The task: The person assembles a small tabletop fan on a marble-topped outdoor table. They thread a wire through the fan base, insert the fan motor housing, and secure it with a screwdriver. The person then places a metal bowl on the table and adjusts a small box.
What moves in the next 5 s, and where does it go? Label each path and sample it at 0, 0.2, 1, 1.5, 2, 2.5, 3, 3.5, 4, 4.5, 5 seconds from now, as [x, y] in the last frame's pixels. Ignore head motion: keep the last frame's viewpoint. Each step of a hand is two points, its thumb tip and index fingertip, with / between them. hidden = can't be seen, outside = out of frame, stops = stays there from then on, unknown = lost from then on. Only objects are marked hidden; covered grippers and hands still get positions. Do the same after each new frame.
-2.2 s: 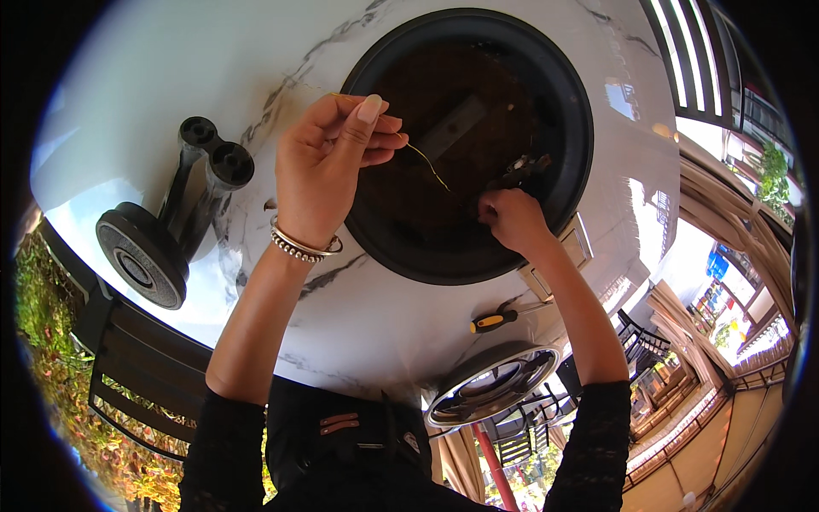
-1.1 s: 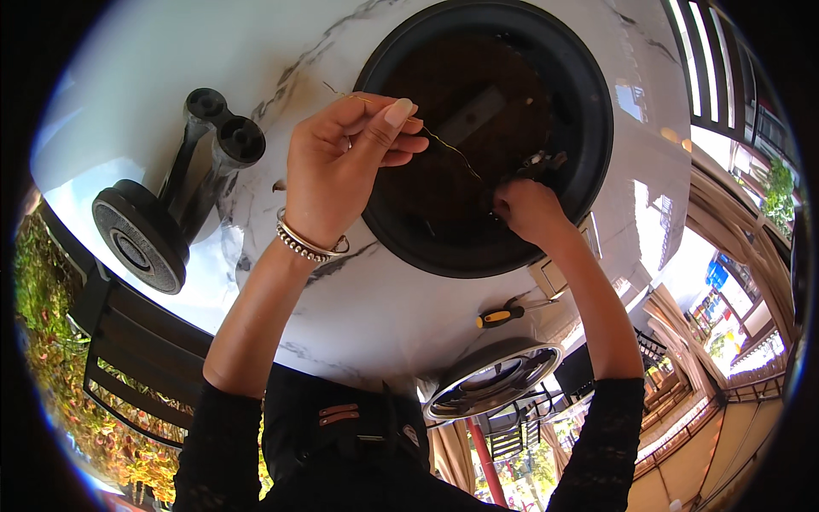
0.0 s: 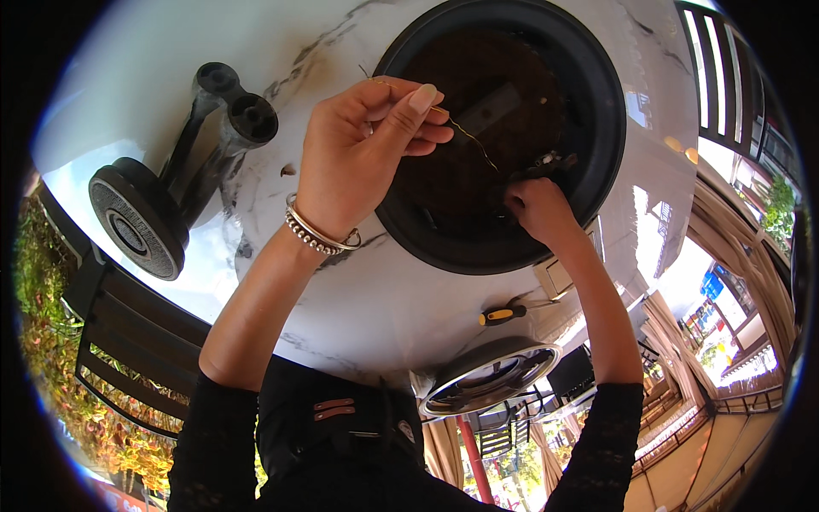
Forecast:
thin yellow wire: [453, 123] [451, 119] [433, 139] [435, 139] [428, 138] [402, 144] [486, 111] [507, 141] [612, 144] [466, 85] [470, 96]
left hand: [428, 93]/[435, 98] [425, 90]/[435, 96] [420, 91]/[430, 94] [419, 94]/[432, 97] [409, 94]/[422, 97] [392, 90]/[411, 93] [432, 180]/[452, 165] [489, 296]/[485, 297] [424, 324]/[418, 340] [395, 228]/[387, 145] [455, 126]/[444, 73]
right hand: [515, 204]/[512, 203] [512, 212]/[509, 211] [514, 211]/[512, 209] [513, 208]/[511, 207] [520, 205]/[517, 203] [512, 195]/[512, 195] [519, 220]/[528, 221] [495, 272]/[503, 275] [565, 210]/[568, 215] [528, 180]/[532, 180] [525, 183]/[526, 179]

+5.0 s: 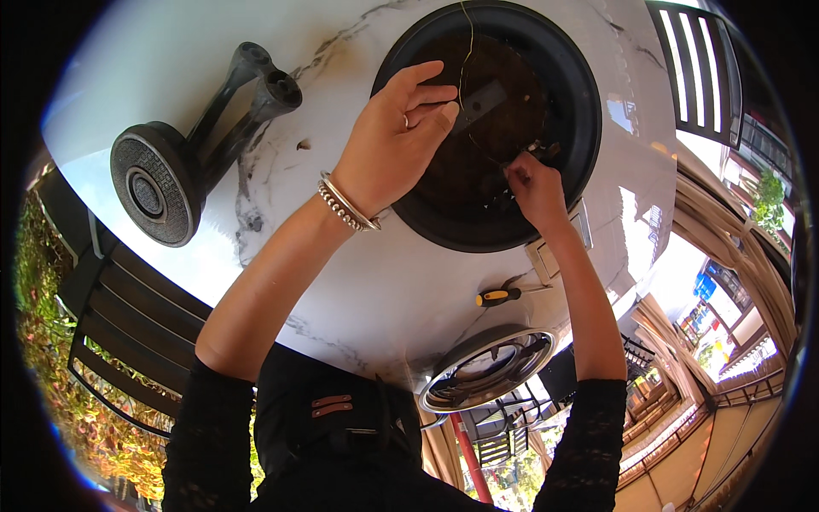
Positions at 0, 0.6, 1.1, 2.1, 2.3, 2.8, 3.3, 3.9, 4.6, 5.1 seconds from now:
thin yellow wire: [461, 92] [416, 142] [380, 136] [375, 131] [376, 128] [379, 129] [371, 135] [373, 111] hidden hidden
left hand: [450, 109]/[439, 69] [423, 100]/[430, 94] [361, 95]/[374, 86] [353, 94]/[370, 85] [362, 90]/[377, 85] [357, 94]/[369, 90] [351, 103]/[363, 97] [355, 75]/[365, 68] [363, 72]/[361, 59] [371, 86]/[370, 77]
right hand: [513, 174]/[513, 170] [494, 188]/[492, 184] [477, 183]/[475, 177] [467, 169]/[464, 168] [463, 166]/[461, 162] [462, 163]/[464, 152] [459, 163]/[461, 150] [453, 148]/[455, 141] stops

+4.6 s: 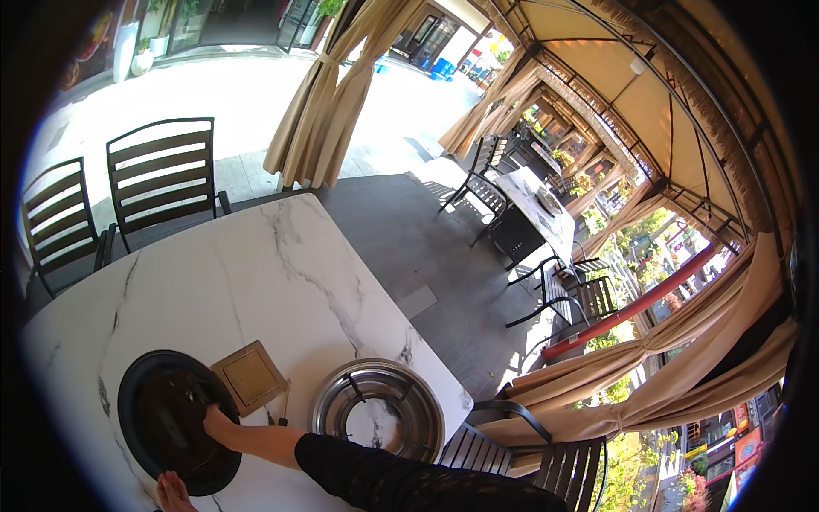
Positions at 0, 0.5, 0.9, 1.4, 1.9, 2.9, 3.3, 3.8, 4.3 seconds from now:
thin yellow wire: hidden hidden hidden hidden [192, 472] [163, 431] [150, 426] [161, 416] [156, 435]
left hand: [162, 479]/[160, 473] [166, 480]/[166, 475] [157, 469]/[159, 465] [156, 473]/[157, 468] [162, 485]/[162, 478] [153, 474]/[155, 464] [146, 479]/[144, 467] [153, 497]/[145, 485] [208, 485]/[210, 469]
right hand: [218, 428]/[217, 422] [219, 424]/[220, 420] [214, 425]/[215, 422] [214, 425]/[215, 421] [233, 419]/[234, 417] [236, 395]/[234, 394] [208, 408]/[209, 401] [204, 424]/[206, 417] [205, 468]/[207, 462]

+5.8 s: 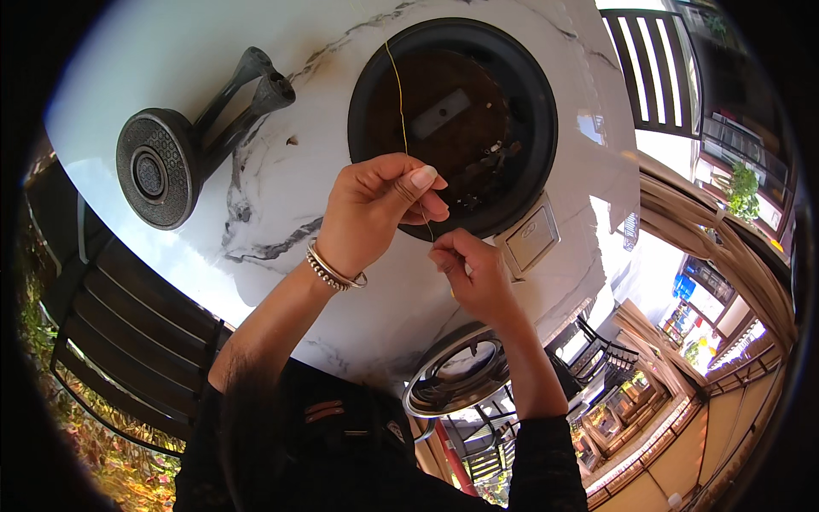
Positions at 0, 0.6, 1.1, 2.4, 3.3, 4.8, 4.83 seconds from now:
thin yellow wire: [406, 147] [428, 110] [448, 73] [428, 108] [430, 112] [419, 109] [419, 111]
left hand: [425, 168]/[438, 182] [444, 95]/[448, 106] [448, 44]/[456, 54] [428, 79]/[432, 84] [412, 83]/[419, 94] [400, 85]/[409, 96] [400, 85]/[409, 96]
right hand: [436, 256]/[442, 255] [499, 215]/[502, 202] [502, 167]/[502, 163] [485, 177]/[484, 172] [492, 181]/[488, 181] stops

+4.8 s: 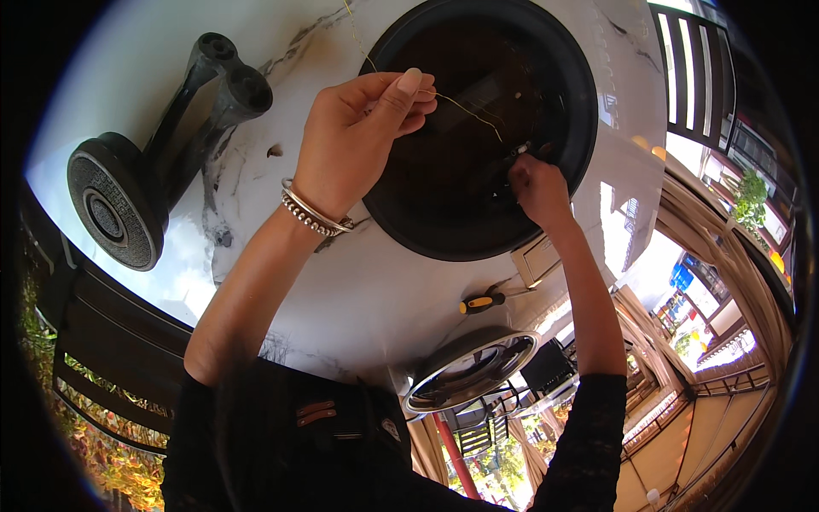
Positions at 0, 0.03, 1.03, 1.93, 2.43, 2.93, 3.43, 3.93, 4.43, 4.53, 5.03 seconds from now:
thin yellow wire: [438, 95] [438, 97] [428, 107] [433, 100] [435, 102] [436, 98] [447, 97] [444, 90] [443, 91] [455, 81] [600, 152]
left hand: [422, 74]/[432, 85] [422, 74]/[432, 84] [405, 83]/[418, 89] [411, 76]/[424, 87] [411, 80]/[425, 85] [407, 75]/[422, 84] [410, 66]/[428, 85] [408, 62]/[425, 78] [405, 67]/[424, 77] [403, 66]/[423, 74] [457, 172]/[467, 161]
right hand: [516, 179]/[514, 177] [517, 179]/[514, 176] [505, 185]/[502, 181] [509, 179]/[508, 176] [511, 182]/[506, 173] [510, 182]/[505, 178] [510, 178]/[505, 172] [507, 177]/[503, 174] [513, 171]/[509, 169] [518, 168]/[516, 167] [543, 189]/[543, 189]

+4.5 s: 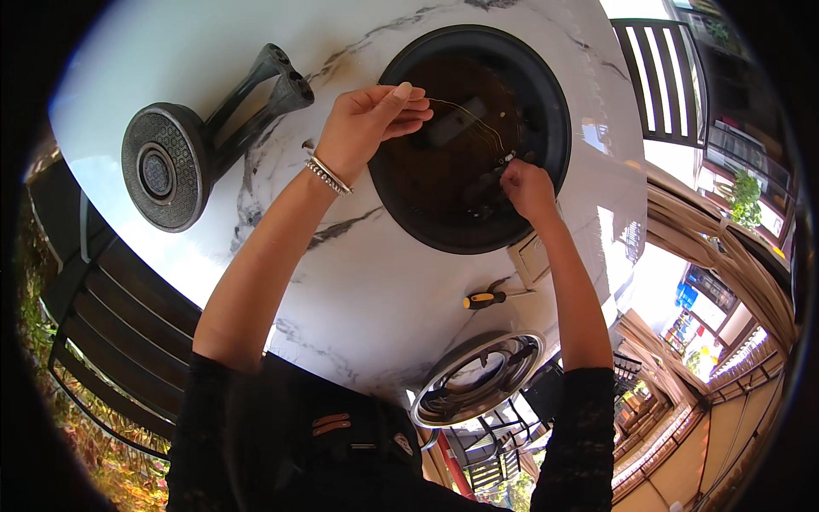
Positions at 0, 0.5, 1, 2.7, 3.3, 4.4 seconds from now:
thin yellow wire: [448, 104] [571, 148] [648, 203] hidden hidden hidden
left hand: [407, 86]/[422, 95] [451, 165]/[460, 161] [517, 239]/[527, 245] [454, 188]/[464, 178] [482, 179]/[483, 181] [209, 215]/[155, 84]
right hand: [508, 181]/[507, 181] [527, 186]/[527, 186] [542, 236]/[545, 240] [533, 294]/[533, 288] [521, 316]/[521, 311] [452, 348]/[450, 343]

